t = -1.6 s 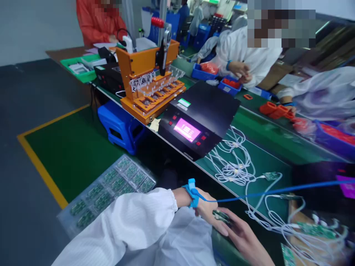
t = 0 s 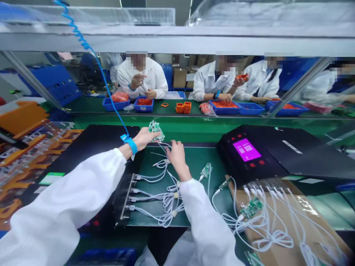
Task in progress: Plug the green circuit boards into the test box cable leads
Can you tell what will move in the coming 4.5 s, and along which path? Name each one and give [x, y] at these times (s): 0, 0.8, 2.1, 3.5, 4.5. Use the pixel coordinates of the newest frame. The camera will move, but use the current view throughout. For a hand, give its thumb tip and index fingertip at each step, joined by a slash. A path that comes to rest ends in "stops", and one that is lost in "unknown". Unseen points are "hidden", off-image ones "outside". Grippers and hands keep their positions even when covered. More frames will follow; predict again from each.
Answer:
bunch of green circuit boards: [156, 132] [153, 128] [154, 130] [161, 129] [164, 131]
right hand: [166, 148]/[168, 144] [165, 141]/[166, 140] [165, 142]/[166, 141] [166, 143]/[167, 142] [165, 139]/[164, 140]

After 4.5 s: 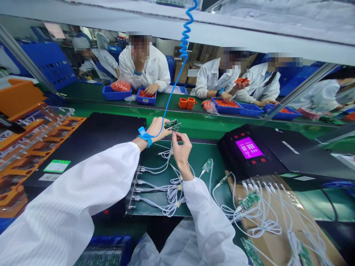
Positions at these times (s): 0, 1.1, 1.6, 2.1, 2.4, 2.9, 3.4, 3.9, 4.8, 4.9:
bunch of green circuit boards: [172, 125] [174, 125] [175, 127] [175, 129] [174, 129] [167, 121] [167, 126] stops
white cable lead: [165, 153] [164, 153] [163, 153] [163, 154] [161, 155] [157, 157] [163, 154] stops
white cable lead: [176, 176] [176, 176] [176, 176] [176, 176] [176, 176] [176, 176] [174, 165] [177, 163] stops
right hand: [175, 133]/[172, 134] [178, 133]/[176, 133] [177, 133]/[176, 133] [176, 134]/[174, 133] [175, 134]/[174, 134] [158, 138]/[155, 138] [176, 152]/[175, 152] [182, 150]/[184, 149] [187, 146]/[185, 146] [187, 146]/[185, 144]

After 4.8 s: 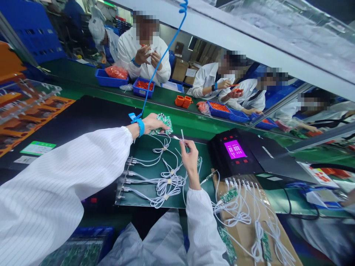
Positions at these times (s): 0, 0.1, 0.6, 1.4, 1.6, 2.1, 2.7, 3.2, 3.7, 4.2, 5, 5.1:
bunch of green circuit boards: [165, 122] [165, 122] [165, 122] [167, 121] [168, 121] [169, 120] [170, 121] [170, 118] [173, 118] [177, 123] stops
white cable lead: [177, 156] [177, 156] [177, 155] [177, 153] [176, 152] [176, 151] stops
left hand: [172, 130]/[165, 125] [172, 130]/[166, 126] [174, 128]/[168, 126] [176, 128]/[170, 124] [177, 127]/[170, 124] [178, 127]/[172, 123] [177, 129]/[172, 124] [180, 125]/[172, 121] [179, 125]/[172, 125] [180, 129]/[175, 131] stops
right hand: [182, 142]/[180, 141] [181, 141]/[179, 139] [172, 140]/[173, 136] [177, 138]/[180, 138] [178, 136]/[177, 137] [177, 136]/[174, 136] [177, 135]/[174, 136] [176, 134]/[173, 134] [183, 134]/[185, 128] [184, 133]/[182, 129] [186, 130]/[184, 129] [186, 130]/[184, 129]

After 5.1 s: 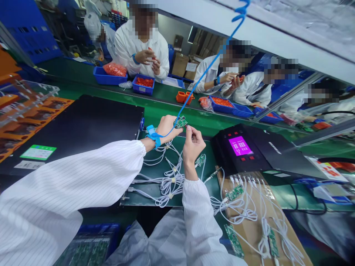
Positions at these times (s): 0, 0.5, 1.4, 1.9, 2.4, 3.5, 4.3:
bunch of green circuit boards: [180, 122] [180, 125] [183, 124] [183, 128] [186, 124] [166, 111] [168, 112]
green circuit board: hidden hidden hidden hidden hidden [172, 133] [170, 140]
white cable lead: [177, 151] [177, 153] [176, 154] [175, 153] [174, 152] [170, 155] [174, 158]
left hand: [182, 128]/[178, 129] [180, 129]/[176, 130] [189, 128]/[182, 131] [187, 131]/[180, 135] [190, 128]/[184, 131] [176, 115]/[175, 115] [179, 116]/[176, 116]
right hand: [189, 128]/[187, 127] [188, 129]/[185, 128] [191, 131]/[190, 130] [191, 132]/[189, 131] [177, 137]/[186, 132] [181, 138]/[179, 135] [176, 147]/[179, 139]

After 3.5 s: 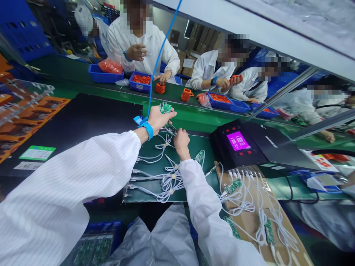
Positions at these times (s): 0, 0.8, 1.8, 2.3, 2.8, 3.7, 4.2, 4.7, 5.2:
bunch of green circuit boards: [165, 109] [167, 109] [174, 125] [174, 125] [174, 125] [176, 127] stops
green circuit board: [171, 130] [169, 137] [169, 137] [169, 137] [169, 137] hidden hidden hidden hidden
white cable lead: [172, 177] [172, 177] [181, 164] [188, 163] [184, 163] [185, 159] stops
left hand: [175, 113]/[174, 112] [178, 113]/[175, 113] [179, 134]/[179, 133] [181, 135]/[177, 133] [179, 135]/[174, 132] [185, 132]/[180, 128] [188, 133]/[180, 131] stops
right hand: [180, 136]/[179, 132] [176, 144]/[178, 136] [183, 153]/[184, 151] [193, 158]/[193, 160] [188, 154]/[188, 155] [187, 149]/[185, 149] [187, 147]/[185, 148] stops

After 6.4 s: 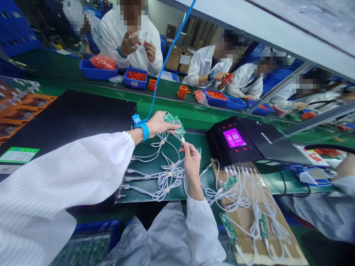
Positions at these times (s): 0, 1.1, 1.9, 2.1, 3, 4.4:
bunch of green circuit boards: [174, 123] hidden [173, 124] [172, 125] [179, 129] [181, 129]
right hand: [185, 142]/[181, 146] [180, 144]/[177, 147] [185, 142]/[181, 142] [192, 148]/[191, 145] [187, 138]/[184, 133] [188, 136]/[185, 135]

